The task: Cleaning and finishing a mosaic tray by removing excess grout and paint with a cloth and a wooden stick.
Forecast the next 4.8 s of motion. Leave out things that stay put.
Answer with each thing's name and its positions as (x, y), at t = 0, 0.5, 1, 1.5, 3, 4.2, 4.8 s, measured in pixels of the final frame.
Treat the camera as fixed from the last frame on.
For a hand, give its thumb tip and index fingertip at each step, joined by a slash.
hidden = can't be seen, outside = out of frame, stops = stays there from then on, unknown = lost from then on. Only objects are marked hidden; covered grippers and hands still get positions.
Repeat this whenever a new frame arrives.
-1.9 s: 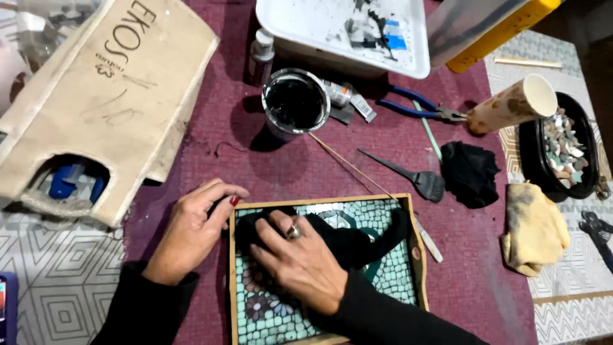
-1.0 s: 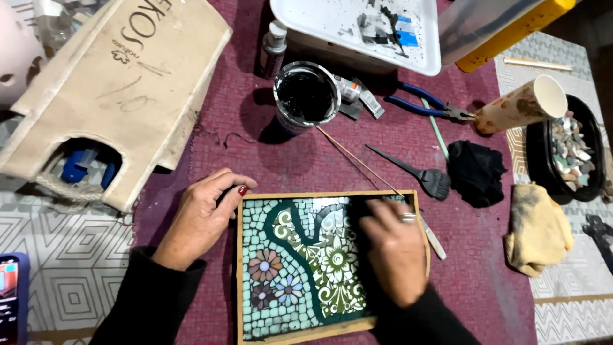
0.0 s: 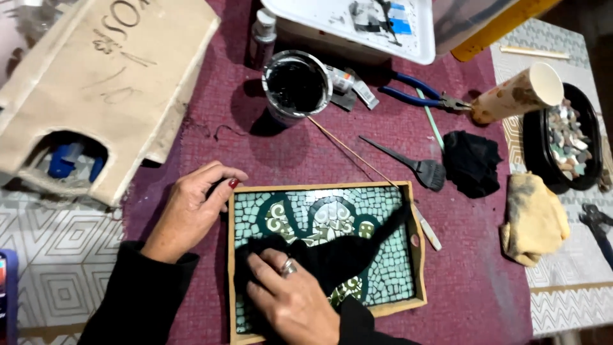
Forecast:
wooden mosaic tray: (326, 257) (328, 258) (326, 259) (328, 263) (303, 268) (277, 248) (283, 247)
black wiping cloth: (316, 264) (321, 267) (321, 259) (341, 255) (537, 301) (251, 229) (243, 222)
left hand: (233, 188)/(245, 181) (237, 186)/(246, 182) (232, 188)/(247, 181) (231, 189)/(243, 182) (251, 178)/(245, 169) (199, 146)/(231, 142) (192, 146)/(231, 141)
right hand: (254, 292)/(249, 279) (275, 297)/(274, 289) (275, 285)/(274, 277) (307, 291)/(306, 282) (578, 320)/(582, 242) (236, 233)/(235, 217) (228, 215)/(237, 215)

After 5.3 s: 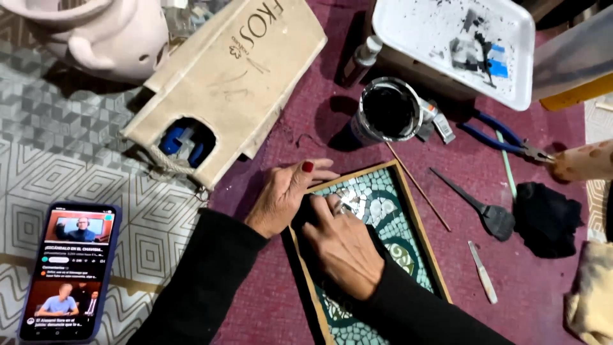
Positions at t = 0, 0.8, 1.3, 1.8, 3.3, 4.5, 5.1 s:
black wiping cloth: (321, 240) (341, 271) (332, 263) (326, 251) (327, 242) (325, 229) (344, 268)
right hand: (307, 238)/(315, 232) (327, 271)/(330, 266) (333, 258)/(332, 257) (323, 245)/(330, 250) (314, 237)/(322, 237) (318, 229)/(327, 231) (332, 274)/(332, 262)

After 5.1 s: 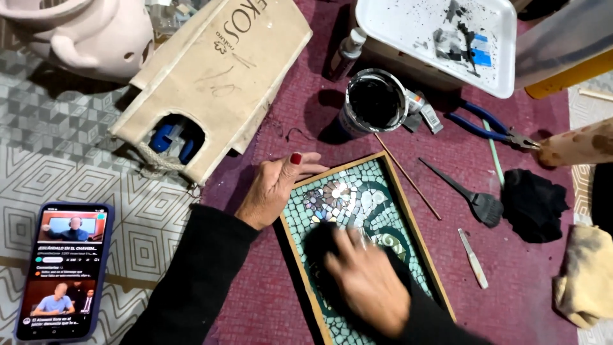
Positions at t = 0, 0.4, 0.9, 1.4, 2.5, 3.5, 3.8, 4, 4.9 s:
wooden mosaic tray: (364, 257) (365, 253) (363, 259) (363, 256) (365, 249) (355, 241) stops
black wiping cloth: (340, 264) (359, 309) stops
thin wooden stick: (407, 176) (407, 176) (418, 169) (448, 174) (392, 243) (364, 269) (365, 269) (365, 269) (363, 264)
right hand: (327, 268)/(328, 257) (406, 282)/(411, 283) (436, 215)/(433, 202) (447, 208)/(458, 176) (354, 231)/(355, 216) (322, 254)/(336, 262) (324, 254)/(338, 261) (322, 254)/(336, 261) (320, 249)/(333, 255)

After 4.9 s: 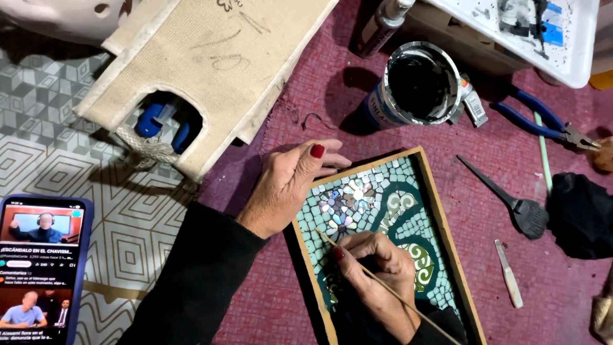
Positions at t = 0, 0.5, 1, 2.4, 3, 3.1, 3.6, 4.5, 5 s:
thin wooden stick: (389, 287) (391, 290) (395, 282) (394, 288) (403, 293) (403, 292) (406, 285) (416, 280) (429, 274)
right hand: (336, 260)/(351, 270) (340, 258)/(356, 270) (336, 255)/(350, 262) (334, 258)/(353, 269) (334, 263)/(352, 270) (337, 262)/(356, 272) (341, 265)/(362, 273) (351, 276)/(367, 278) (358, 257)/(371, 264)

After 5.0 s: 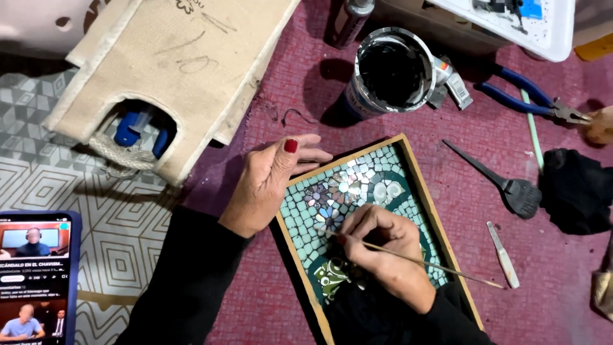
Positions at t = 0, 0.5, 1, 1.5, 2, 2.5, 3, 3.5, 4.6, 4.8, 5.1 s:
thin wooden stick: (414, 260) (421, 258) (419, 255) (418, 252) (421, 253) (419, 252) (399, 255) (355, 259) stops
right hand: (343, 247)/(356, 253) (354, 254)/(369, 256) (355, 254)/(369, 256) (352, 249)/(367, 253) (354, 251)/(370, 255) (355, 253)/(370, 254) (344, 241)/(357, 244) (303, 232)/(311, 234) (307, 232)/(316, 236) stops

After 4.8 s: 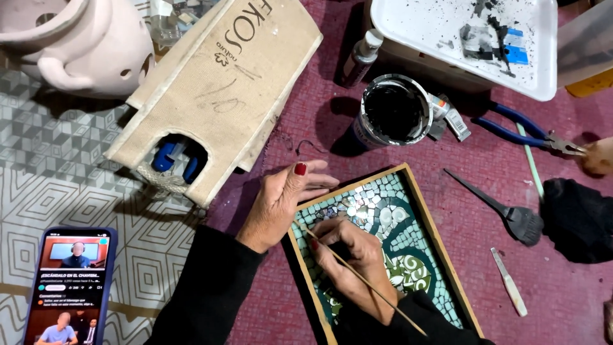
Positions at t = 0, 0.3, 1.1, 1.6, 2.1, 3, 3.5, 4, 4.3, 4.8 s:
black wiping cloth: (369, 326) (369, 326) (369, 326) (369, 326) (369, 326) (369, 326) (369, 326) (369, 326) (369, 326) outside
thin wooden stick: (362, 278) (362, 278) (363, 277) (364, 279) (362, 281) (370, 254) (387, 252) (497, 266) (486, 240) (477, 261)
right hand: (316, 250)/(327, 256) (318, 250)/(327, 256) (318, 250)/(330, 256) (317, 252)/(330, 257) (317, 252)/(327, 258) (330, 236)/(335, 240) (343, 229)/(349, 232) (485, 254)/(515, 235) (490, 287)/(506, 265) (378, 340)/(366, 321)

